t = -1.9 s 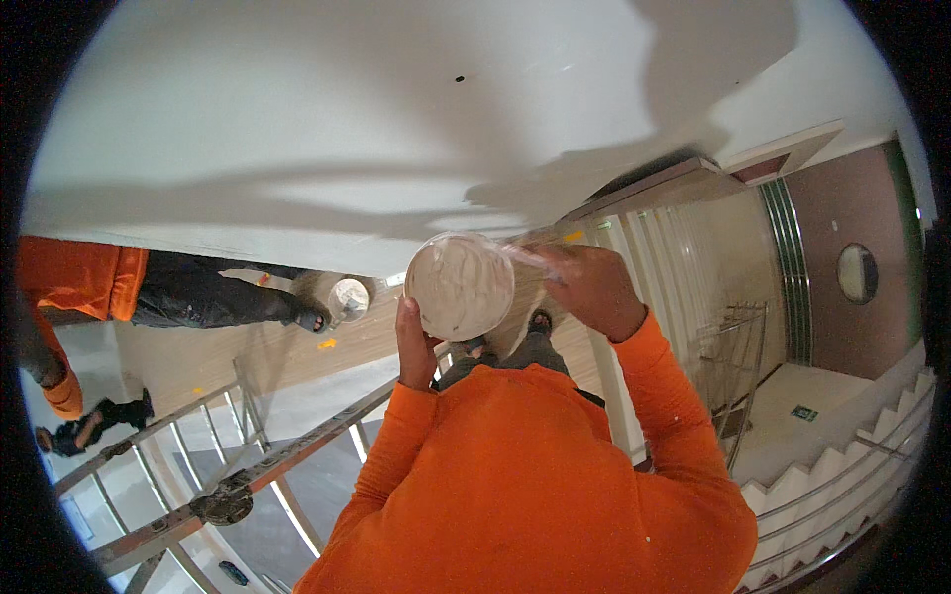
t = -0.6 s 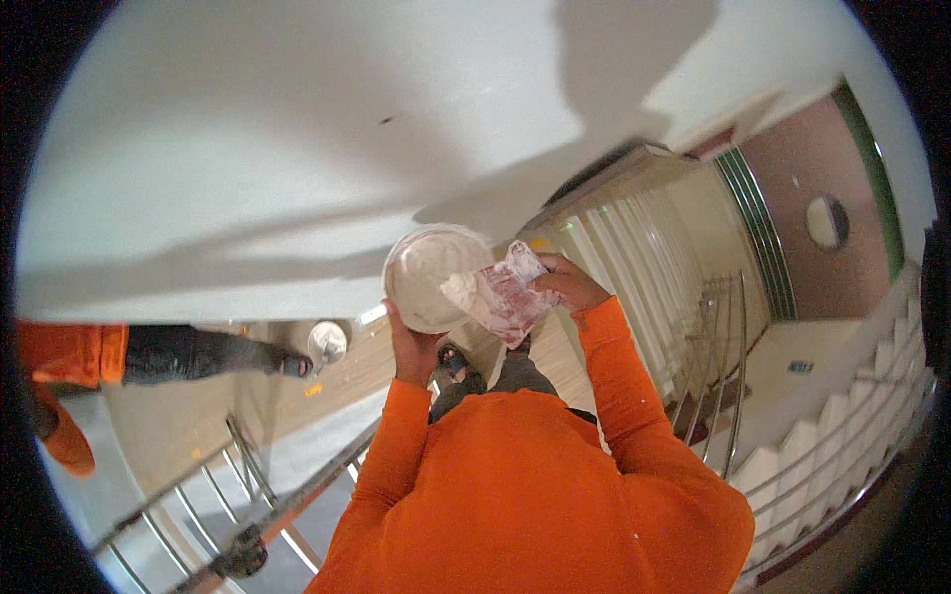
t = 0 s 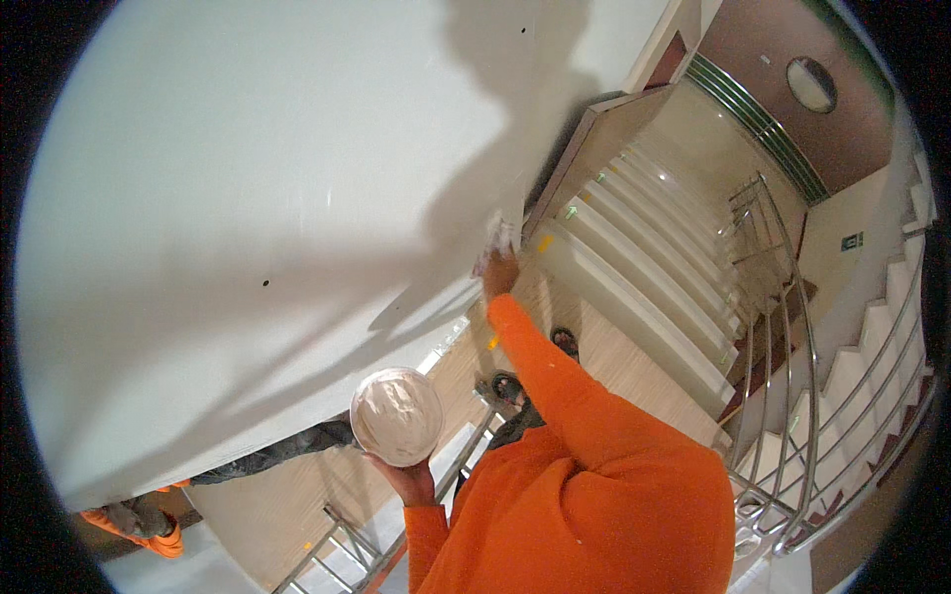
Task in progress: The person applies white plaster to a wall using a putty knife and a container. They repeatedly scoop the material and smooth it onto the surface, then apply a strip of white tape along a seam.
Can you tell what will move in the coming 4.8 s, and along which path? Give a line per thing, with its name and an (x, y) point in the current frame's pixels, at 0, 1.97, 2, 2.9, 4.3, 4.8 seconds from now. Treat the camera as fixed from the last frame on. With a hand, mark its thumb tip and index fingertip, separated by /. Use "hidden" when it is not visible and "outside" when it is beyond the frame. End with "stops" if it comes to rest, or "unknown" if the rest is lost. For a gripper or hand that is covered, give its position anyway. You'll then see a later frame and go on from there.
round white plaster container: (397, 417) (405, 407) (407, 405) (403, 419) (421, 386) (447, 337)
wide red putty knife: (495, 245) (464, 267) (472, 278) (459, 255) (521, 228) (532, 205)
left hand: (362, 457)/(372, 424) (366, 446)/(380, 410) (367, 444)/(381, 408) (367, 460)/(380, 424) (381, 428)/(396, 393) (402, 377)/(419, 343)
right hand: (493, 251)/(502, 238) (464, 285)/(471, 266) (472, 281)/(476, 267) (463, 272)/(466, 263) (532, 239)/(524, 226) (548, 216)/(538, 200)

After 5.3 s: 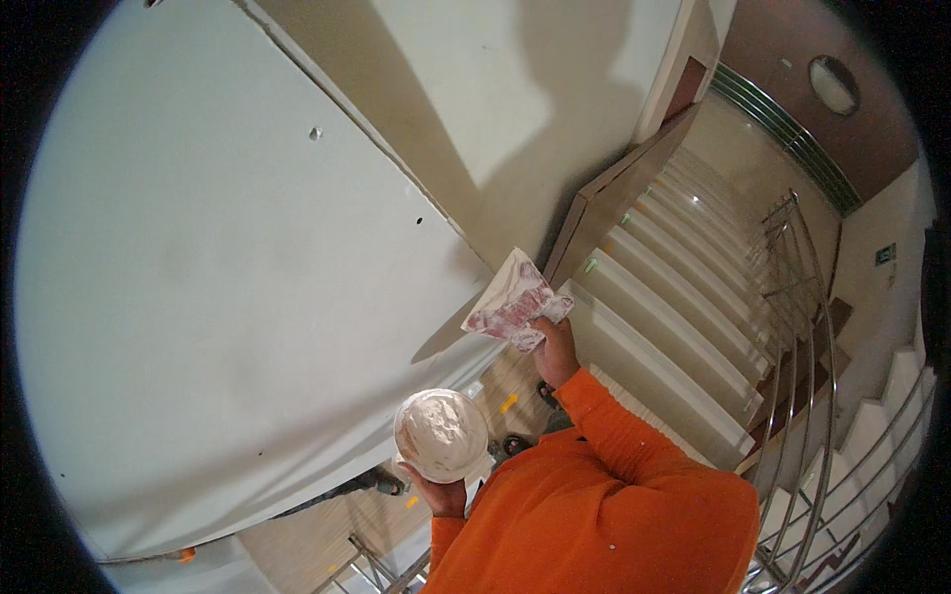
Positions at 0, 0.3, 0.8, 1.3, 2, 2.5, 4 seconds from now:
round white plaster container: (441, 435) (442, 435) (442, 434) (453, 448) (507, 552) (516, 583) (445, 491)
wide red putty knife: (517, 303) (514, 305) (512, 309) (521, 326) (538, 484) (526, 462) (460, 402)
right hand: (535, 320)/(531, 296) (536, 321)/(530, 296) (530, 331)/(524, 291) (549, 351)/(535, 310) (565, 489)/(532, 458) (563, 460)/(535, 447) (485, 392)/(460, 388)

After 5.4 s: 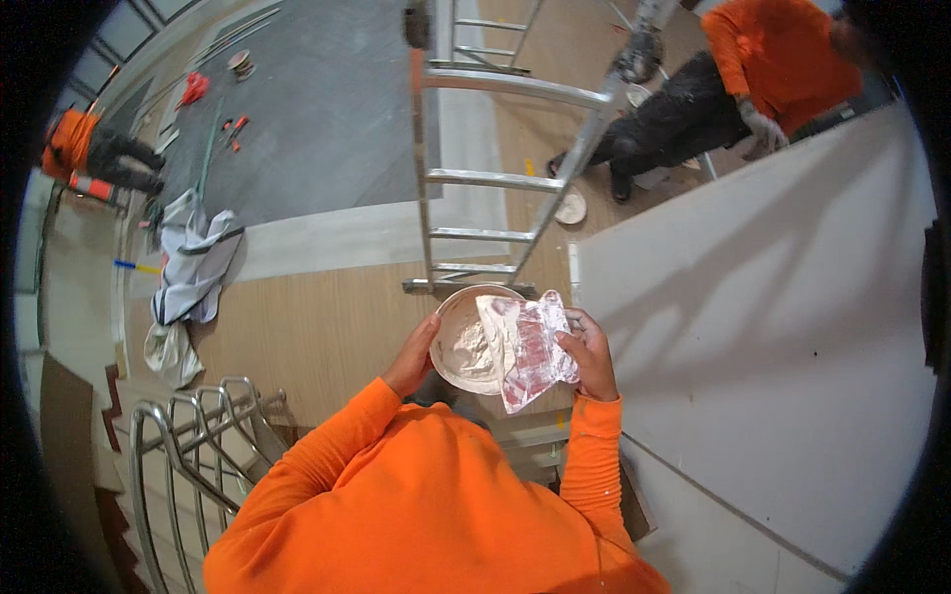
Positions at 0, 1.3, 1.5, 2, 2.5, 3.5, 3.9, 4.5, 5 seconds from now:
round white plaster container: (475, 340) (266, 135) (265, 101) (319, 12) outside (377, 95) (483, 85) (475, 86) (517, 61)
wide red putty knife: (528, 347) (289, 113) (286, 82) (336, 12) outside (313, 108) (377, 164) (542, 196) (592, 229)
left hand: (434, 314)/(455, 312) (232, 142)/(259, 140) (234, 109)/(257, 108) (297, 5)/(314, 10) outside (401, 71)/(398, 96) (487, 54)/(497, 75) (476, 53)/(487, 74) (524, 38)/(530, 57)
right hand: (557, 335)/(559, 316) (334, 66)/(335, 79) (357, 45)/(359, 54) outside outside (293, 108)/(311, 121) (360, 167)/(380, 178) (519, 198)/(531, 203) (586, 241)/(589, 257)

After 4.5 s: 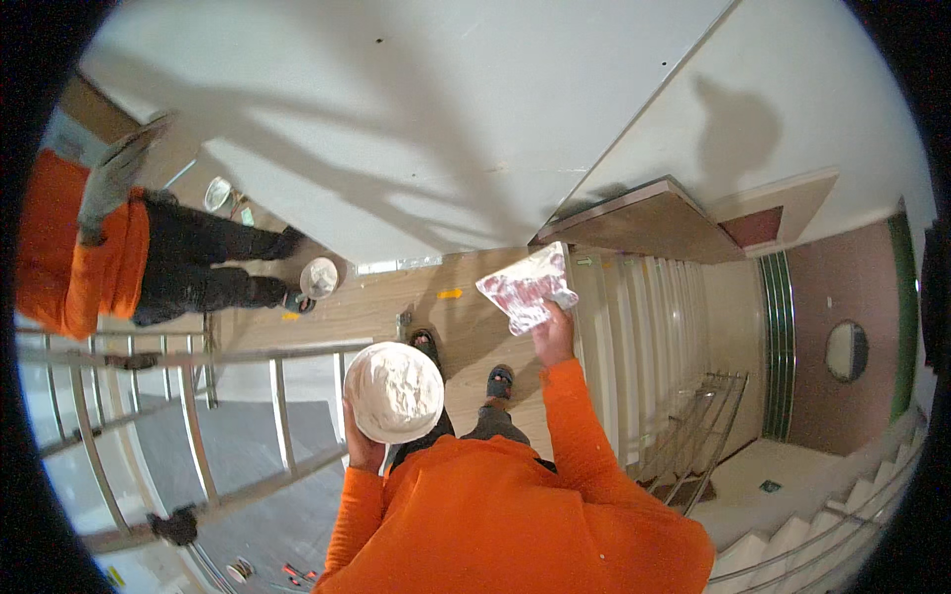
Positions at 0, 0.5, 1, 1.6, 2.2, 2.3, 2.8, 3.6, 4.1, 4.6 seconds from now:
round white plaster container: (394, 392) (323, 334) (327, 303) (329, 301) hidden hidden hidden hidden (333, 302) (304, 311)
wide red putty knife: (529, 287) (521, 219) (508, 191) (515, 200) (527, 193) (530, 225) (569, 193) (547, 212) (486, 207) (434, 203)
left hand: (340, 400)/(363, 376) (283, 329)/(306, 314) (278, 300)/(303, 290) (281, 294)/(307, 282) unknown
right hand: (539, 314)/(539, 299) (541, 227)/(554, 223) (495, 199)/(524, 192) (513, 215)/(524, 206) (520, 204)/(540, 195) (531, 221)/(538, 216) (571, 195)/(576, 189) (544, 208)/(556, 200) (484, 219)/(496, 212) (438, 216)/(458, 211)

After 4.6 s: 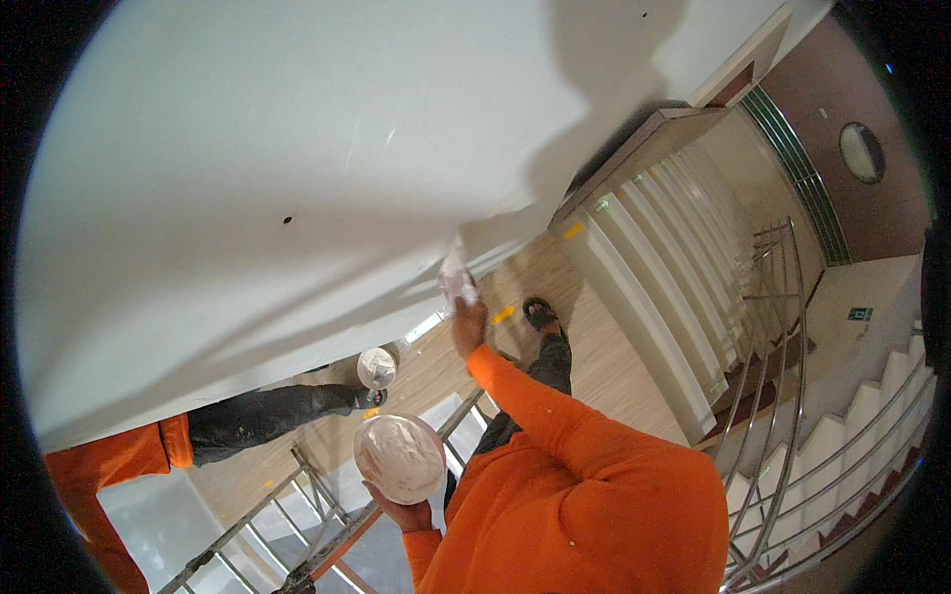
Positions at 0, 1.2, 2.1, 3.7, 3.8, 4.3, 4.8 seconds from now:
round white plaster container: (400, 459) (398, 468) (403, 476) hidden hidden (418, 474) (403, 418)
wide red putty knife: (456, 273) (479, 279) (438, 307) (420, 309) (408, 310) (417, 297) (386, 339)
left hand: (364, 488)/(375, 457) (362, 493)/(374, 462) (373, 506)/(377, 477) unknown
right hand: (468, 286)/(484, 267) (485, 279)/(489, 269) (436, 314)/(442, 298) (421, 315)/(423, 303) (404, 312)/(406, 301) (410, 307)/(409, 295) (416, 339)/(390, 324)

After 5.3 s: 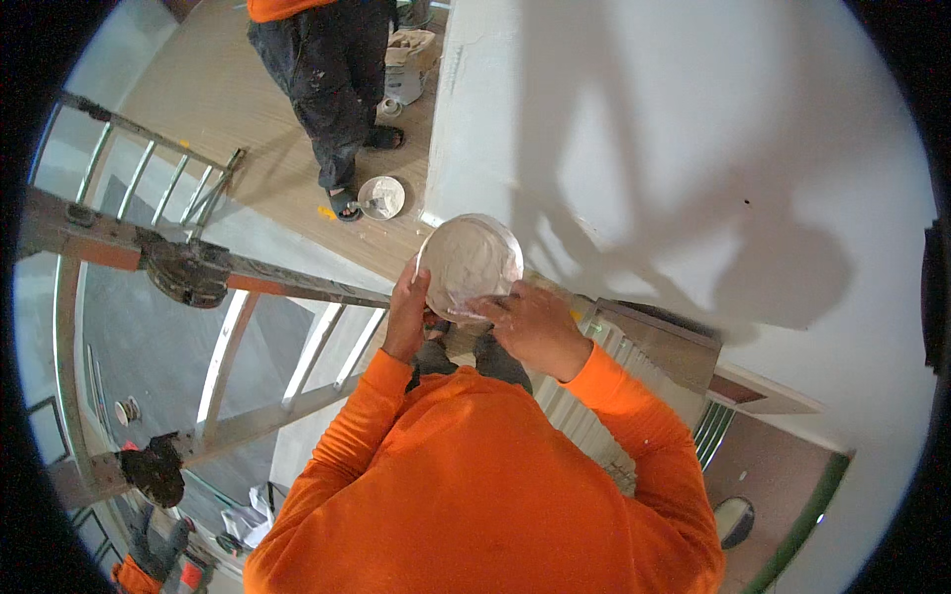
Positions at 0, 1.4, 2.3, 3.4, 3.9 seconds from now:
round white plaster container: (470, 267) (460, 236) (393, 312) (349, 327) (355, 332)
wide red putty knife: (483, 307) (517, 311) (498, 242) (470, 166) (491, 192)
left hand: (425, 268)/(430, 253) (402, 246)/(424, 233) (335, 321)/(363, 300) (298, 349)/(323, 321) (303, 356)/(328, 326)
right hand: (501, 332)/(476, 303) (540, 306)/(534, 277) (506, 263)/(509, 250) (469, 169)/(474, 169) (487, 202)/(493, 193)

